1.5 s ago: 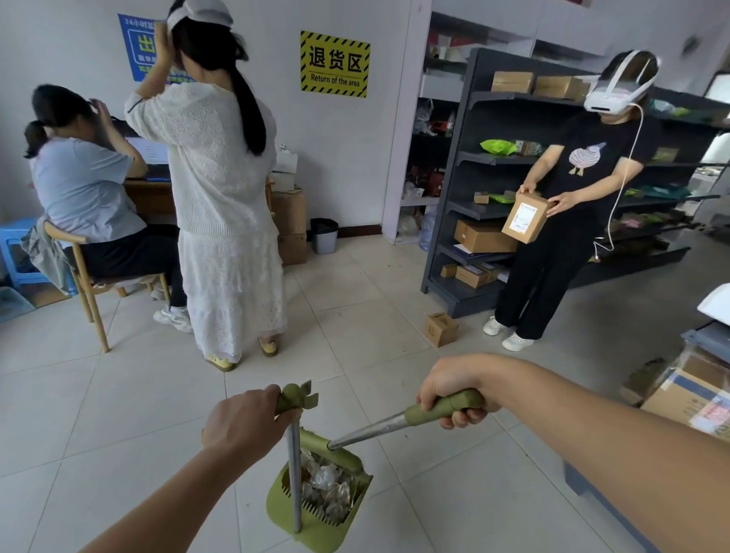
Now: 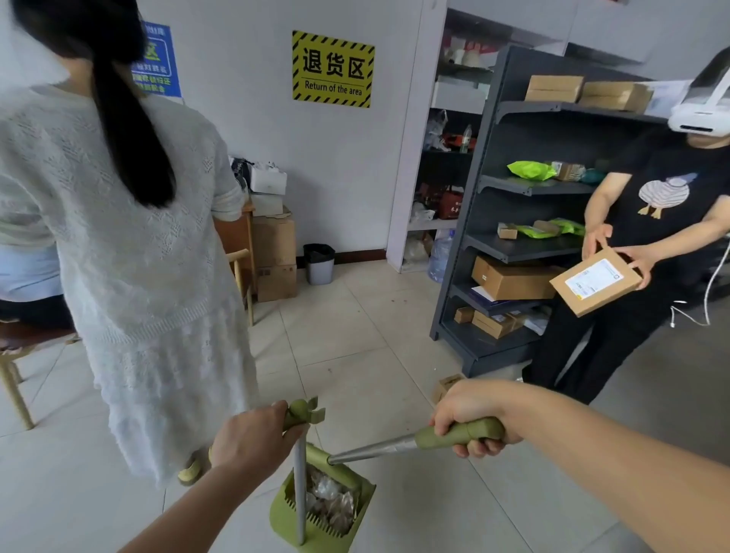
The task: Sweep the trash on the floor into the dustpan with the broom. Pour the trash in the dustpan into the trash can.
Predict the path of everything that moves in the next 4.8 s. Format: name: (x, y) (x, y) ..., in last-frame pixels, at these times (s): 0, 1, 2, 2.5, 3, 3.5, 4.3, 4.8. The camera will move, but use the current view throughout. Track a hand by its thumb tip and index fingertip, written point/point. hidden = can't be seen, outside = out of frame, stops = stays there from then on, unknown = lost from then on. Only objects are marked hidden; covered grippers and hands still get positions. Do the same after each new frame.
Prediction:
green long-handled dustpan: (309, 507) (347, 343) (342, 281) (340, 255) (326, 237) (321, 229) (338, 212) (343, 206)
broom with green grip and metal shaft: (386, 447) (395, 316) (373, 259) (364, 235) (349, 217) (343, 210) (354, 197) (359, 193)
clump of plastic scraps and dust: (328, 502) (360, 345) (350, 281) (347, 255) (333, 236) (327, 228) (342, 212) (347, 205)
left hand: (309, 416)/(286, 422) (347, 300)/(333, 304) (341, 253)/(330, 256) (339, 232)/(329, 235) (327, 214)/(318, 217) (322, 208)/(313, 210) (334, 194)/(326, 196) (338, 188)/(332, 191)
right hand: (441, 426)/(437, 432) (426, 300)/(425, 310) (395, 247)/(395, 256) (382, 224)/(382, 232) (365, 206)/(365, 214) (358, 201)/(359, 207) (366, 188)/(366, 195) (371, 185)/(371, 192)

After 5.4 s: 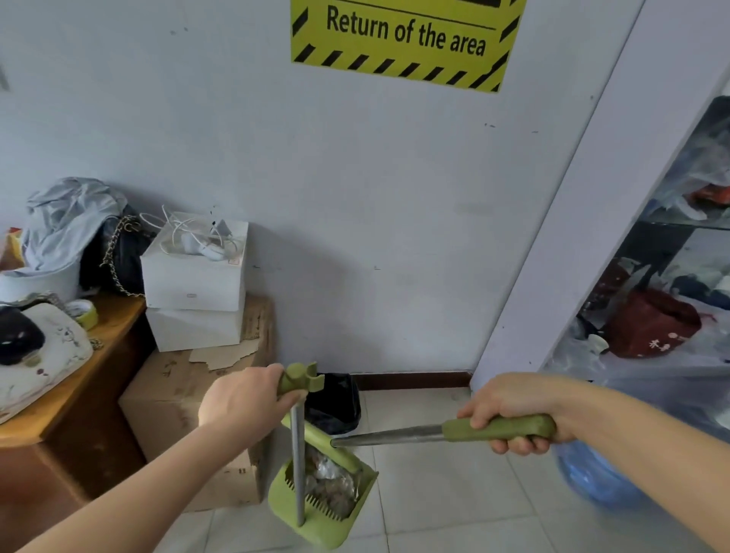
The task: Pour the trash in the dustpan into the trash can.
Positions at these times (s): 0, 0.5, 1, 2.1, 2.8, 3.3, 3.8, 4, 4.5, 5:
green long-handled dustpan: (308, 491) (313, 414) (356, 366) (384, 332) (411, 325) (423, 320) (435, 320) (438, 320) (450, 318) (447, 314)
broom with green grip and metal shaft: (403, 434) (397, 361) (425, 322) (453, 285) (462, 296) (476, 299) (481, 295) (485, 299) (495, 314) (497, 314)
clump of plastic scraps and dust: (330, 483) (332, 405) (375, 361) (399, 330) (423, 325) (430, 319) (440, 318) (444, 319) (456, 318) (456, 316)
left hand: (306, 382)/(279, 389) (312, 325)/(289, 330) (354, 305)/(330, 307) (403, 294)/(383, 285) (435, 296)/(416, 285) (448, 301)/(432, 290) (455, 303)/(441, 292) (460, 304)/(444, 294) (472, 308)/(457, 298) (471, 303)/(457, 292)
right hand: (477, 419)/(457, 416) (462, 342)/(444, 345) (477, 301)/(459, 304) (491, 271)/(479, 276) (485, 289)/(475, 296) (491, 292)/(482, 297) (492, 294)/(489, 295) (495, 303)/(493, 301) (513, 321)/(500, 324) (514, 322)/(502, 323)

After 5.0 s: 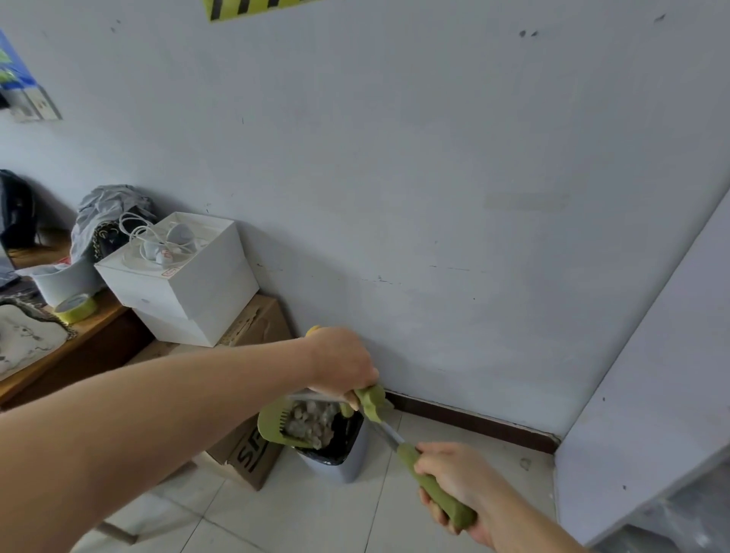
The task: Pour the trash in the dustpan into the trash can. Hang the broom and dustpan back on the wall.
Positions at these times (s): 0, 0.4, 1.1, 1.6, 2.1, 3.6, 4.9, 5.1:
green long-handled dustpan: (291, 415) (281, 415) (288, 407) (287, 404) (274, 406) (241, 428) (268, 356) (280, 362)
broom with green grip and metal shaft: (396, 441) (395, 436) (395, 439) (391, 434) (366, 428) (327, 416) (253, 302) (258, 278)
clump of plastic scraps and dust: (311, 422) (307, 420) (327, 425) (327, 436) (327, 436) hidden hidden hidden
left hand: (362, 401)/(356, 373) (351, 403)/(347, 375) (357, 396)/(353, 367) (358, 385)/(352, 359) (344, 377)/(334, 349) (299, 337)/(279, 319) (282, 322)/(264, 299) (297, 332)/(283, 305)
right hand: (422, 471)/(399, 463) (424, 466)/(404, 457) (427, 468)/(406, 451) (421, 464)/(405, 443) (399, 463)/(384, 455) (371, 412)/(344, 409) (224, 215)/(254, 224) (238, 161)/(256, 197)

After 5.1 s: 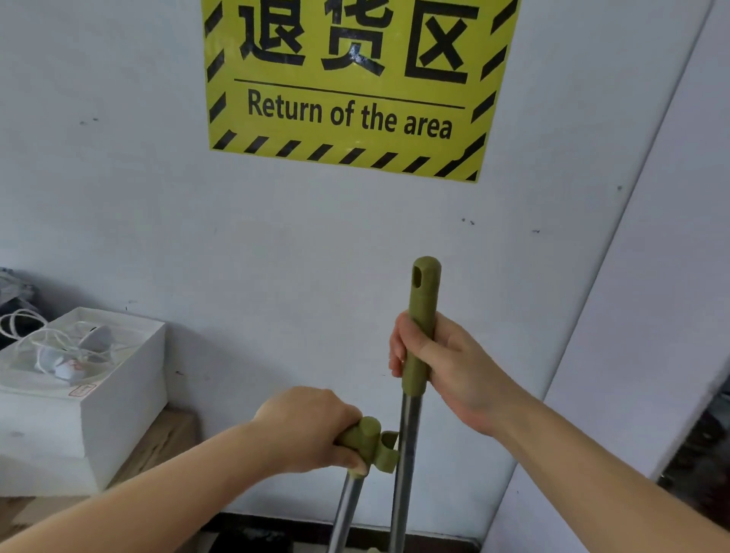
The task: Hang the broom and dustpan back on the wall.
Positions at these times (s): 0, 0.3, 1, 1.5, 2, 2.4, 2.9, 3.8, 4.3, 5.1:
green long-handled dustpan: (348, 502) (379, 497) (469, 425) (498, 396) (504, 355) (504, 334) (512, 326) (510, 330) (507, 332) (504, 332)
broom with green grip and metal shaft: (411, 422) (439, 415) (528, 348) (544, 331) (531, 311) (532, 299) (538, 289) (532, 296) (529, 298) (524, 299)
left hand: (364, 464)/(338, 435) (397, 460)/(367, 429) (474, 403)/(442, 377) (500, 391)/(472, 368) (507, 360)/(493, 344) (510, 335)/(498, 321) (520, 321)/(506, 311) (514, 327)/(502, 318) (511, 328)/(498, 320) (506, 328)/(490, 318)
right hand: (389, 322)/(397, 350) (421, 289)/(443, 335) (501, 262)/(520, 301) (531, 264)/(518, 285) (539, 283)/(520, 296) (544, 267)/(526, 275) (550, 256)/(532, 264) (541, 267)/(525, 276) (538, 268)/(521, 278) (534, 270)/(517, 279)

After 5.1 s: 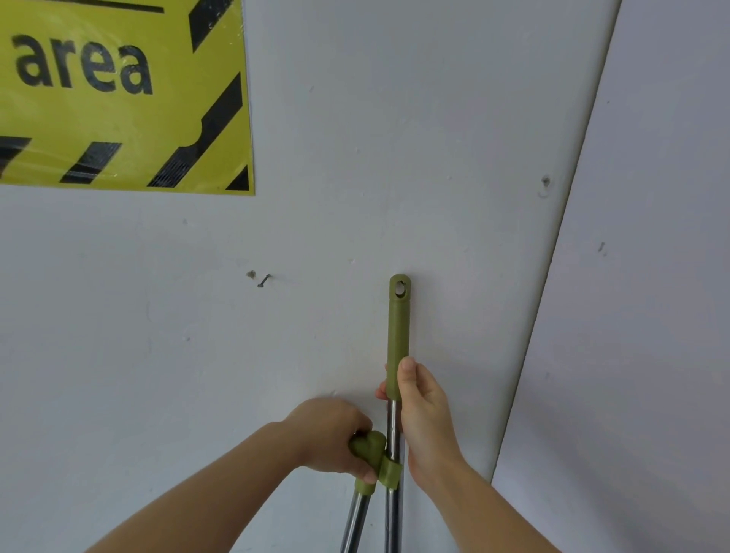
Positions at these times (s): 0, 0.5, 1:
left hand: (374, 474)/(349, 448) (374, 474)/(353, 439) (394, 411)/(360, 399)

